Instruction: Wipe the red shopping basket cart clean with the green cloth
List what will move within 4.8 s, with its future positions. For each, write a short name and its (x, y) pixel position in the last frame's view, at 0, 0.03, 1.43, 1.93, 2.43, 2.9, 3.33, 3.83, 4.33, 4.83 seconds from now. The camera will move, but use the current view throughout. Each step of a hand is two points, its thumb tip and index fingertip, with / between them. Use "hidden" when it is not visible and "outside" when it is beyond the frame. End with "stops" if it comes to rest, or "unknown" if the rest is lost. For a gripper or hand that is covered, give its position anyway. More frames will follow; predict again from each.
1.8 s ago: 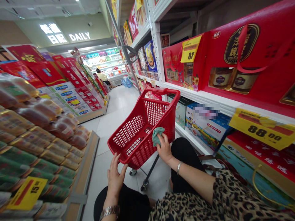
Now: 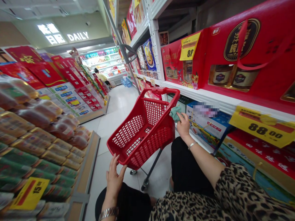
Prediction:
green cloth: (176, 113) (176, 111) (137, 168) (156, 145) (175, 126) (169, 133) (154, 148) (129, 168) (150, 134) (169, 107)
right hand: (175, 123)/(171, 115) (176, 122)/(172, 113) (140, 169)/(135, 170) (157, 147)/(152, 147) (176, 134)/(171, 128) (165, 139)/(165, 132) (150, 156)/(148, 149) (133, 174)/(127, 174) (154, 139)/(145, 135) (172, 114)/(165, 108)

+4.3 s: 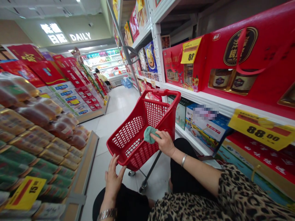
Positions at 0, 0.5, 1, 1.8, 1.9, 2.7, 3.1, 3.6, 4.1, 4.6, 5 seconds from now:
red shopping basket cart: (144, 131) (144, 131) (144, 131) (143, 130) (142, 129) (145, 125) (143, 126) (143, 125) (142, 124) (139, 125) (139, 124)
green cloth: (150, 134) (170, 109) (169, 111) (158, 123) (156, 125) (156, 129) (153, 131) (154, 132) (161, 129) (154, 133) (147, 139)
left hand: (120, 165)/(115, 157) (120, 166)/(116, 157) (120, 165)/(115, 157) (121, 163)/(118, 156) (123, 162)/(119, 155) (139, 155)/(133, 148) (123, 152)/(120, 146) (127, 147)/(121, 145) (137, 143)/(131, 145) (126, 145)/(127, 146) (132, 145)/(132, 146)
right hand: (154, 140)/(145, 136) (172, 115)/(166, 110) (169, 121)/(164, 112) (158, 132)/(153, 123) (157, 133)/(152, 124) (157, 136)/(151, 128) (156, 139)/(149, 131) (156, 141)/(149, 133) (163, 137)/(156, 130) (157, 142)/(150, 135) (148, 149)/(141, 143)

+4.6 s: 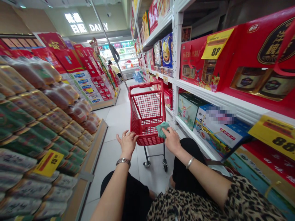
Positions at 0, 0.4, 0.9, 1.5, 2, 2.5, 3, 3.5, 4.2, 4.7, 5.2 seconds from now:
green cloth: (162, 129) (155, 134) (152, 136) (170, 128) (153, 139) (152, 143) (164, 138) (172, 135) (146, 147) (163, 142) (182, 129)
left hand: (133, 136)/(134, 137) (139, 138)/(139, 139) (136, 144)/(141, 138) (136, 147)/(142, 138) (134, 149)/(141, 138) stops
right hand: (164, 138)/(157, 130) (155, 144)/(148, 137) (154, 145)/(146, 139) (172, 137)/(165, 130) (153, 146)/(147, 144) (153, 149)/(149, 149) (165, 143)/(160, 143) (173, 140)/(167, 140) (144, 154)/(144, 154) (163, 146)/(160, 147) (186, 136)/(177, 133)

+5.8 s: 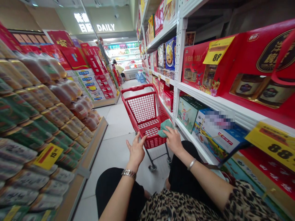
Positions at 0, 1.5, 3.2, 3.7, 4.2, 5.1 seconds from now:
red shopping basket cart: (147, 120) (146, 121) hidden (143, 124) (142, 122) (139, 124)
green cloth: (165, 128) (167, 127) (149, 95) (152, 99) (155, 111) (164, 136)
right hand: (165, 139)/(158, 133) (168, 130)/(165, 134) (147, 101)/(149, 103) (149, 107)/(151, 109) (153, 120)/(155, 121) (160, 136)/(161, 137)

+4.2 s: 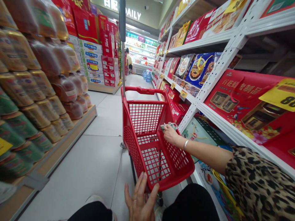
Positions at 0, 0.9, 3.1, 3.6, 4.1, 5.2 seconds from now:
red shopping basket cart: (153, 141) (150, 142) (165, 148) (163, 145) (158, 146) (157, 160)
green cloth: (168, 127) (173, 166) (177, 173) (171, 176) (140, 179) (133, 149)
left hand: (144, 195)/(154, 186) (136, 200)/(145, 192) (133, 188)/(143, 182) (122, 173)/(131, 164) (110, 163)/(102, 150) (105, 178)/(106, 167)
right hand: (162, 137)/(163, 139) (167, 163)/(169, 166) (163, 164)/(163, 159) (168, 177)/(156, 182) (142, 178)/(127, 176) (135, 151)/(135, 151)

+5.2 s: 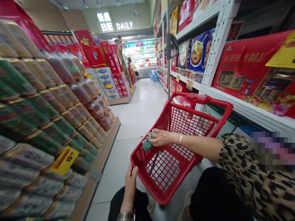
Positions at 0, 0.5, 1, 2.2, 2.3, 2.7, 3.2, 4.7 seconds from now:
green cloth: (148, 143) (164, 116) (157, 129) (147, 155) (149, 152) (161, 131) (163, 137) (165, 118)
right hand: (150, 144)/(150, 145) (164, 119)/(164, 122) (157, 131)/(157, 133) (149, 160)/(149, 159) (152, 156)/(152, 154) (160, 136)/(162, 137) (161, 135)/(162, 137) (164, 122)/(165, 125)

